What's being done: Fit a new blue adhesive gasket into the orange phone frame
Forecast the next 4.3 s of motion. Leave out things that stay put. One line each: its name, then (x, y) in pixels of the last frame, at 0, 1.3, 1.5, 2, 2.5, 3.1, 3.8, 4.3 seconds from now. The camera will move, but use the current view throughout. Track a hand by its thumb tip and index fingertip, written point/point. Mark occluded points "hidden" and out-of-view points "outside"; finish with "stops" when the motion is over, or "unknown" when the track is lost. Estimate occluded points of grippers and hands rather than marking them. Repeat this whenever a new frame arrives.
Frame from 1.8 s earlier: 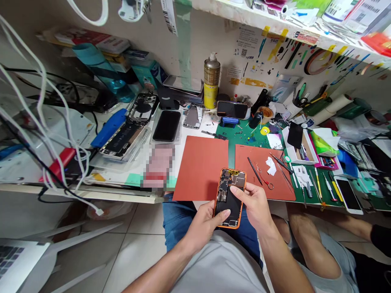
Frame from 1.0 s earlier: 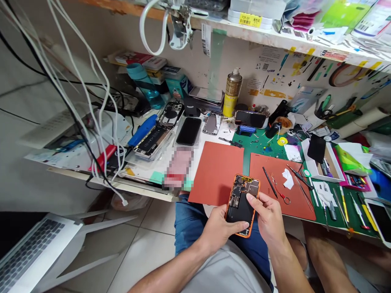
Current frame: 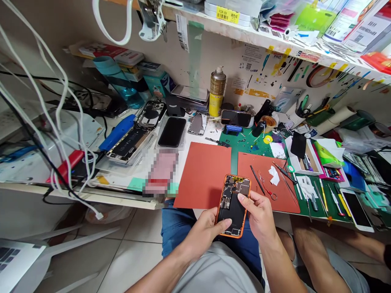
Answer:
orange phone frame: (233, 206) (227, 193) (226, 186) stops
left hand: (236, 221)/(239, 216) (230, 209)/(223, 190) (223, 201)/(215, 175) (216, 195)/(218, 173) (210, 199)/(212, 179) (205, 199)/(212, 186) (212, 201)/(213, 189) (211, 203)/(212, 190)
right hand: (240, 195)/(234, 190) (232, 183)/(228, 182) (229, 179)/(225, 179) (232, 187)/(228, 195) (221, 187)/(218, 182) (218, 195)/(217, 181) (221, 185)/(219, 183) (222, 184)/(222, 185)

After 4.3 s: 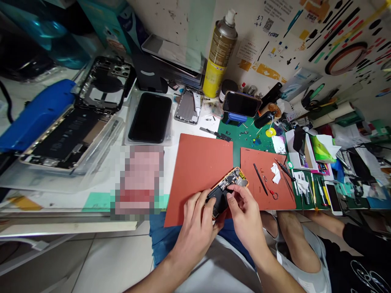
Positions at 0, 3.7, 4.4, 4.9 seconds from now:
small clear glass bottle: hidden hidden (265, 81) (235, 140)
right hand: (229, 194)/(226, 191) (248, 84)/(251, 79) (264, 79)/(269, 75) (236, 133)/(240, 138)

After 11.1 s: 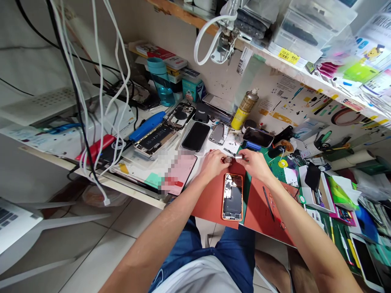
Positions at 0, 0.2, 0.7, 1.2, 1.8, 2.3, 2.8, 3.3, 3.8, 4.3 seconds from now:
silver bottle cap with brush: (238, 156) (239, 157) (249, 165) (245, 181) (235, 178) (234, 177) (234, 177) (234, 176) (233, 177) (233, 179)
right hand: (239, 160)/(236, 156) (239, 160)/(237, 156) (248, 166)/(247, 162) (243, 185)/(244, 179) (235, 182)/(233, 174) (236, 182)/(233, 173) (236, 183)/(233, 173) (237, 182)/(233, 173) (237, 182)/(232, 173) (237, 185)/(231, 176)

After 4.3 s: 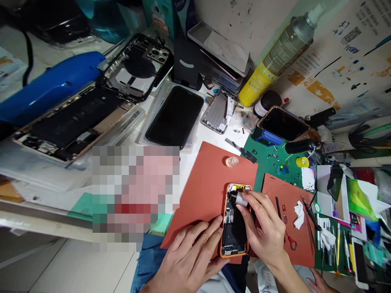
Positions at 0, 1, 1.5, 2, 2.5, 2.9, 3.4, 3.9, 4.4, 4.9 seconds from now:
silver bottle cap with brush: (241, 199) (242, 192) (244, 190) (247, 190) (251, 191) (255, 191) (258, 191) (261, 192) (265, 194) (271, 250)
left hand: (227, 251)/(222, 229) (227, 252)/(222, 229) (226, 252)/(222, 229) (226, 251)/(222, 229) (226, 250)/(221, 228) (225, 249)/(221, 228) (224, 245)/(221, 227) (225, 246)/(221, 226) (221, 245)/(222, 228) (214, 211)/(227, 185)
right hand: (245, 206)/(240, 196) (246, 198)/(241, 187) (247, 196)/(242, 186) (250, 196)/(247, 186) (253, 198)/(250, 187) (255, 198)/(254, 187) (259, 199)/(258, 189) (262, 200)/(261, 189) (266, 201)/(265, 190) (280, 263)/(271, 241)

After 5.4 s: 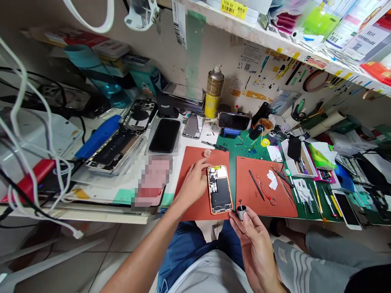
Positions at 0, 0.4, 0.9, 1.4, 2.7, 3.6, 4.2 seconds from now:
orange phone frame: (219, 189) (211, 196) stops
silver bottle cap with brush: (241, 212) (240, 199) (229, 188) (203, 194) (200, 192) (206, 189) (212, 188)
left hand: (202, 176)/(209, 160) (181, 208)/(186, 185) (188, 224)/(187, 206) (196, 214)/(191, 208) stops
right hand: (246, 213)/(244, 208) (242, 201)/(244, 194) (226, 190)/(229, 182) (206, 199)/(202, 191) (204, 197)/(197, 188) (210, 195)/(204, 184) (215, 194)/(210, 184)

